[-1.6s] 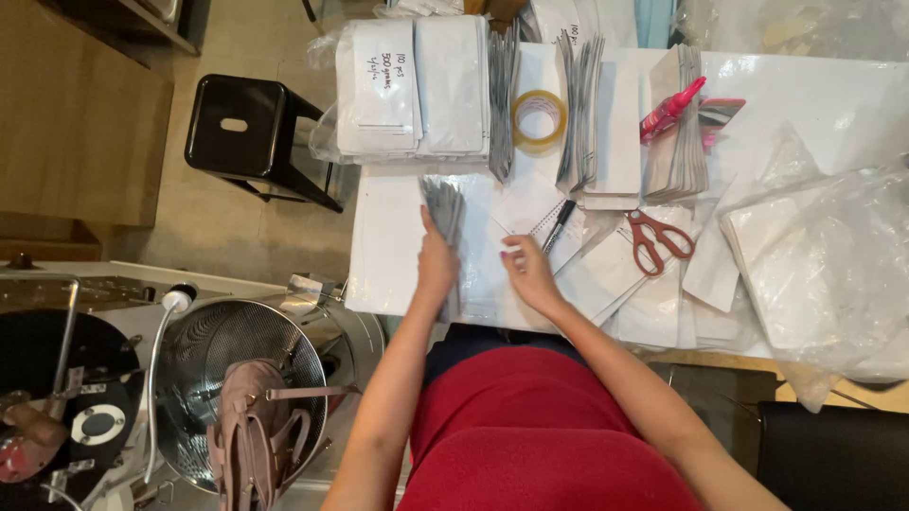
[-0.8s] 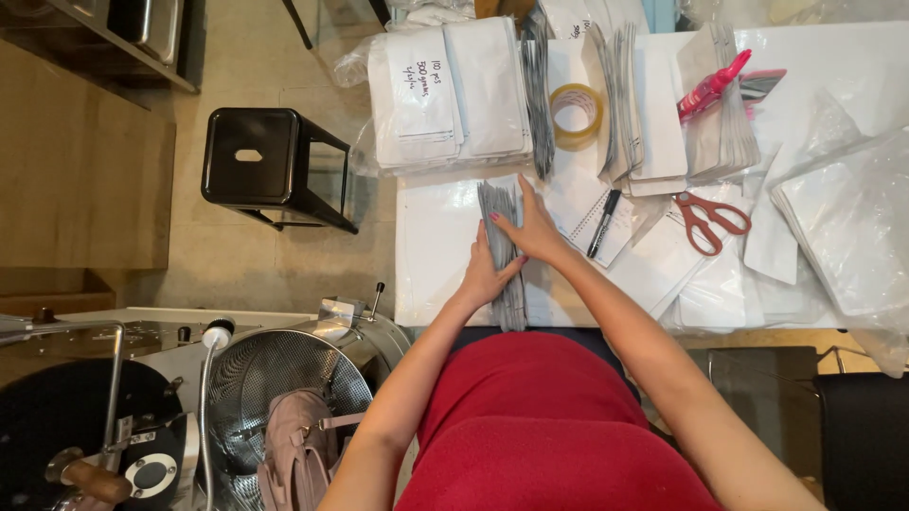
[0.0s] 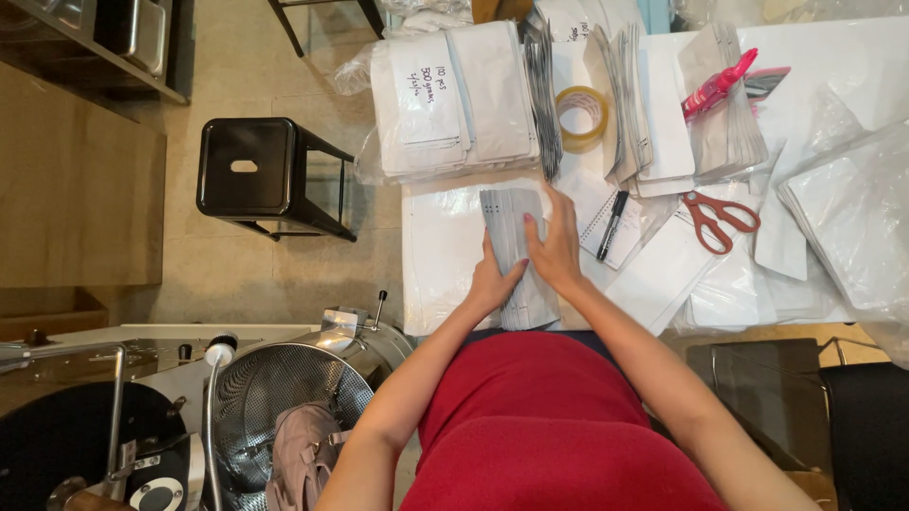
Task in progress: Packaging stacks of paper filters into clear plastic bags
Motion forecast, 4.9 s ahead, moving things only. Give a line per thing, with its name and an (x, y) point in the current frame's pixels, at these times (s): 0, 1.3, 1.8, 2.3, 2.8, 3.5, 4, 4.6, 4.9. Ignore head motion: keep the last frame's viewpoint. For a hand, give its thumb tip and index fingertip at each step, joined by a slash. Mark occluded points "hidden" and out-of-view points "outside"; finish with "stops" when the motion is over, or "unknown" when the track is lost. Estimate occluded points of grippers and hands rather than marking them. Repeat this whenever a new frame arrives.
stack of white paper filters: (517, 255) (499, 242) stops
left hand: (526, 259)/(487, 228) (516, 236)/(480, 213) (511, 236)/(478, 212) (506, 236)/(476, 214) (505, 236)/(476, 215) (504, 235)/(477, 214) (502, 236)/(476, 215) (511, 233)/(482, 212) (510, 234)/(482, 216)
right hand: (529, 214)/(544, 185) (537, 248)/(527, 208) (512, 251)/(509, 238) (504, 257)/(508, 231) (502, 252)/(499, 238) (504, 253)/(502, 241) (503, 253)/(502, 236) (509, 241)/(505, 220) (507, 244)/(504, 221)

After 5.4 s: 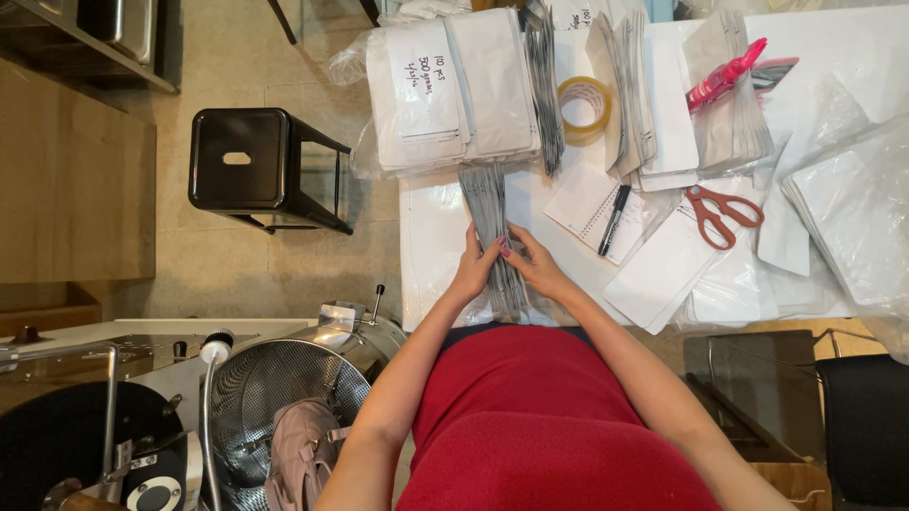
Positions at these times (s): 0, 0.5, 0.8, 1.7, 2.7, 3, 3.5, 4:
right hand: (502, 249)/(502, 220) (503, 249)/(503, 219) (504, 249)/(503, 220) (511, 248)/(507, 228) (508, 251)/(507, 235) (538, 242)/(536, 205) (507, 252)/(504, 234) (499, 253)/(497, 238)

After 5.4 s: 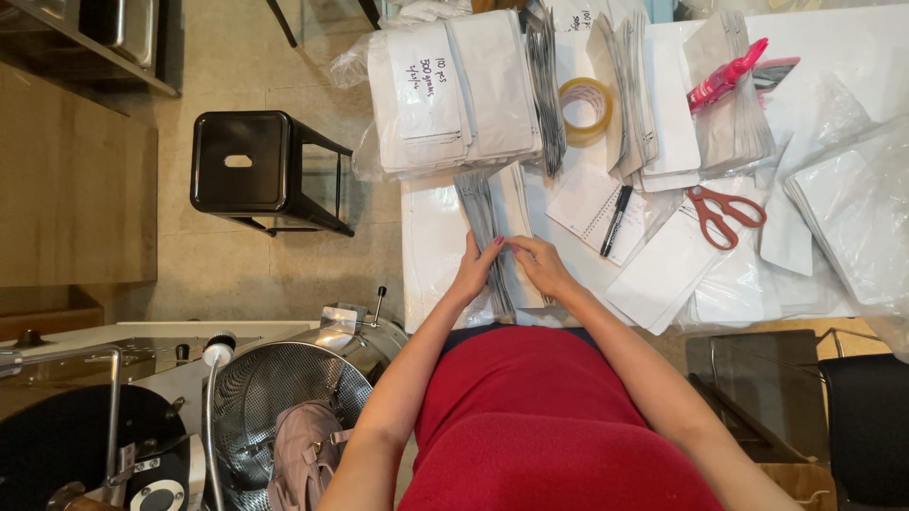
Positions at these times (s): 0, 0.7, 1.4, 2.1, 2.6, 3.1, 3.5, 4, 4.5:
left hand: (505, 232)/(484, 221) (502, 229)/(483, 218) (503, 231)/(483, 219) (497, 226)/(482, 218) (503, 230)/(486, 215) (496, 227)/(481, 216) (496, 225)/(480, 215) (486, 229)/(476, 221) (493, 223)/(477, 215)
right hand: (512, 247)/(498, 238) (516, 248)/(507, 246) (494, 254)/(494, 241) (509, 244)/(510, 219) (493, 257)/(513, 218) (501, 252)/(490, 235) (512, 245)/(499, 240) (496, 250)/(489, 233) (510, 252)/(516, 196)

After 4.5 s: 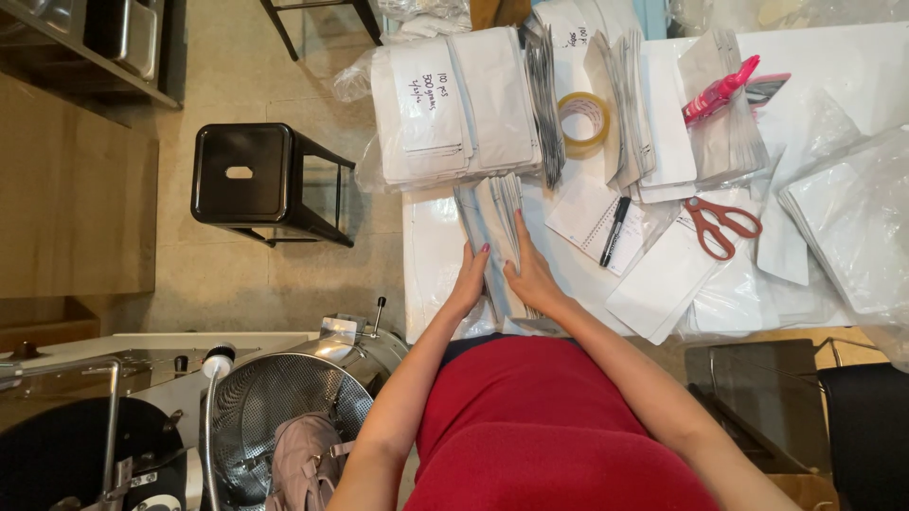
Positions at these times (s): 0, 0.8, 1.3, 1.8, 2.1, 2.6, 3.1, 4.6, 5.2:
thin batch of white paper filters: (479, 248) (478, 250) (479, 251) (478, 252) (471, 256) (462, 260) stops
left hand: (493, 234)/(477, 227) (494, 235)/(476, 227) (495, 237)/(477, 228) (490, 241)/(476, 229) (477, 246)/(463, 235) (452, 264)/(430, 244) (455, 268)/(430, 246) (531, 253)/(488, 222) (541, 258)/(496, 223)
right hand: (510, 262)/(516, 208) (511, 263)/(521, 208) (514, 262)/(519, 210) (514, 262)/(523, 210) (515, 263)/(527, 209) (518, 268)/(525, 212) (528, 267)/(537, 213) (507, 230)/(518, 206) (484, 209)/(489, 183)

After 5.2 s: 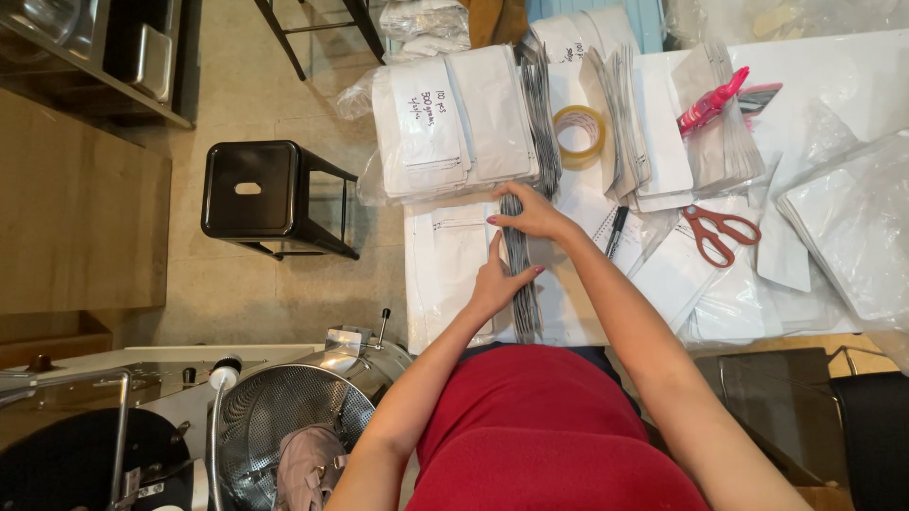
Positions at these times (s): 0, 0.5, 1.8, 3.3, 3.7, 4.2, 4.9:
left hand: (541, 266)/(497, 232) (537, 269)/(497, 234) (530, 266)/(493, 236) (518, 266)/(489, 239) stops
right hand: (485, 219)/(490, 193) (519, 253)/(524, 239) (536, 247)/(553, 204) (536, 253)/(536, 208) (508, 253)/(506, 250) stops

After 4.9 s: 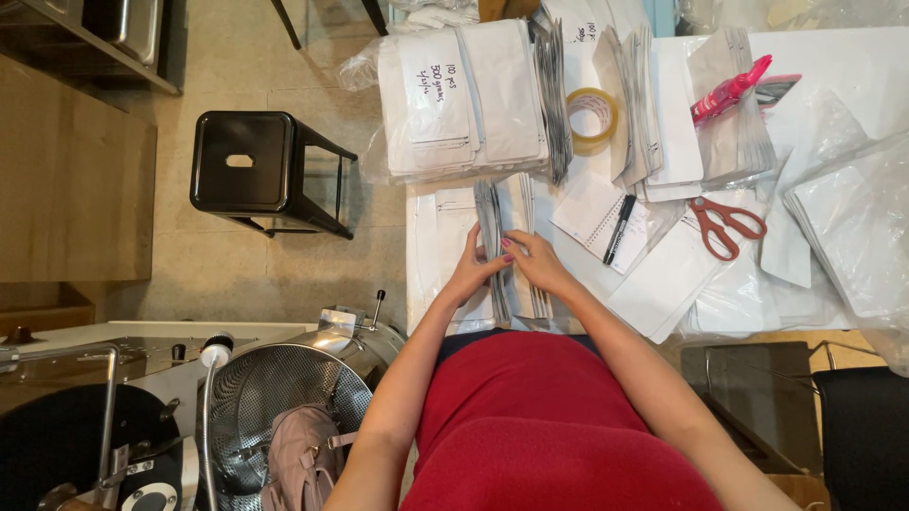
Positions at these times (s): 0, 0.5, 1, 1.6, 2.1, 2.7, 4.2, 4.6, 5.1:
right hand: (504, 240)/(500, 234) (511, 240)/(504, 240) (521, 235)/(506, 222) (520, 245)/(508, 198) (494, 239)/(494, 235) (508, 238)/(494, 231) (493, 240)/(496, 239) stops

